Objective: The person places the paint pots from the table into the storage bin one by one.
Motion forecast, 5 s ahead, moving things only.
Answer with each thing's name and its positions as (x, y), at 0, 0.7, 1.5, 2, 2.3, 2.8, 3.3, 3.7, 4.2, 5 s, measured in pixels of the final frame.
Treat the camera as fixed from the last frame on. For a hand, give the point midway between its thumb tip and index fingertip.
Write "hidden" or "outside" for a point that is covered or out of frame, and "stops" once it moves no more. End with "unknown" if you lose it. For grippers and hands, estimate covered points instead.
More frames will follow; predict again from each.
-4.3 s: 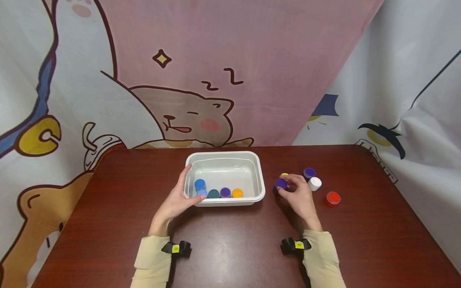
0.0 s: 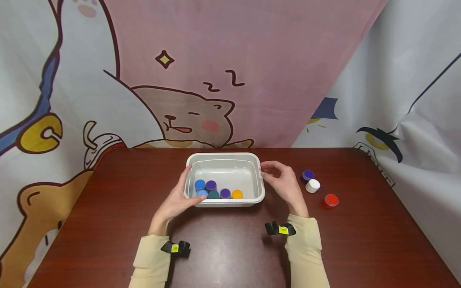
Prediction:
yellow paint pot: (284, 181) (284, 181) (281, 180) (280, 172) (271, 170) (253, 170) (236, 172) (225, 175) (222, 182) (222, 186)
right hand: (267, 170) (291, 177) (288, 179) (286, 172) (277, 170) (259, 170) (241, 171) (231, 175) (226, 183) (227, 179)

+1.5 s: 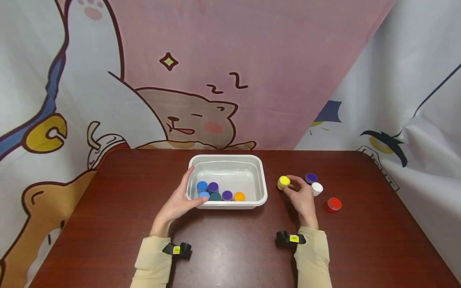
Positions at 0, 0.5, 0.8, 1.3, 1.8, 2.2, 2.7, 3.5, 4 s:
yellow paint pot: (284, 182) (283, 175) (274, 173) (256, 173) (238, 174) (227, 177) (224, 184) stops
right hand: (290, 182) (289, 174) (280, 172) (262, 172) (244, 173) (233, 176) (229, 184) (229, 181) (234, 176)

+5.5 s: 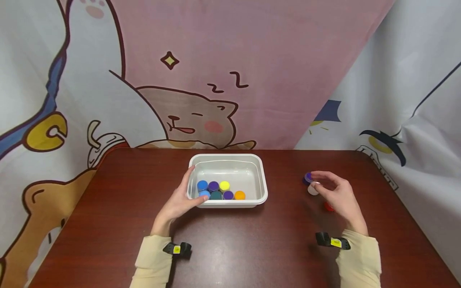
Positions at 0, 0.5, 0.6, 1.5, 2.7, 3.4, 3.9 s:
red paint pot: (329, 206) (329, 206) (329, 206) (332, 203) (296, 183) (269, 176) (249, 174)
right hand: (318, 179) (342, 188) (343, 191) (339, 199) (301, 180) (274, 174) (254, 173)

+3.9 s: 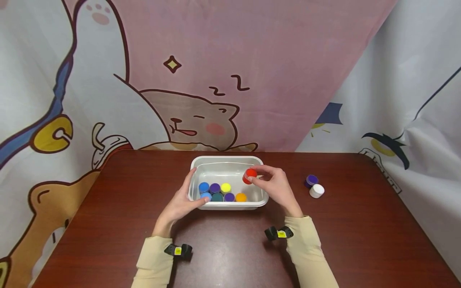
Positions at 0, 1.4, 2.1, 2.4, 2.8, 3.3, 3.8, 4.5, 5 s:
red paint pot: (250, 176) (236, 187) stops
white paint pot: (317, 191) (317, 191) (317, 191) (317, 191) (317, 191) (317, 191) (317, 191) (316, 192) (307, 194)
right hand: (255, 175) (235, 188) (238, 180) (247, 178) (266, 175) (293, 178) (320, 181) (322, 188) (314, 192)

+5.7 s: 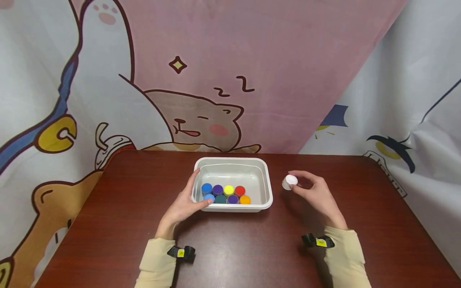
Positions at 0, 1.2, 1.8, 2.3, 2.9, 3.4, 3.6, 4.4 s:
white paint pot: (290, 182) (226, 168) (221, 168) (225, 180) stops
right hand: (295, 180) (229, 168) (225, 168) (228, 180) (230, 178) (245, 168) (259, 167) (311, 170)

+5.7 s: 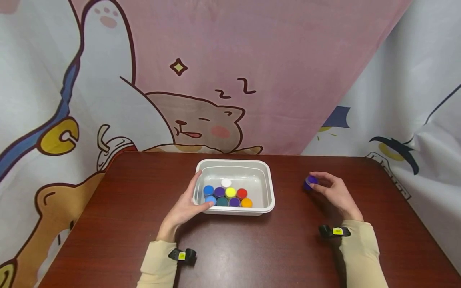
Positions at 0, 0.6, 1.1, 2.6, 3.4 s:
purple paint pot: (310, 183) (300, 170) (279, 166) (234, 172) (239, 187)
right hand: (317, 179) (305, 167) (283, 164) (239, 172) (241, 181)

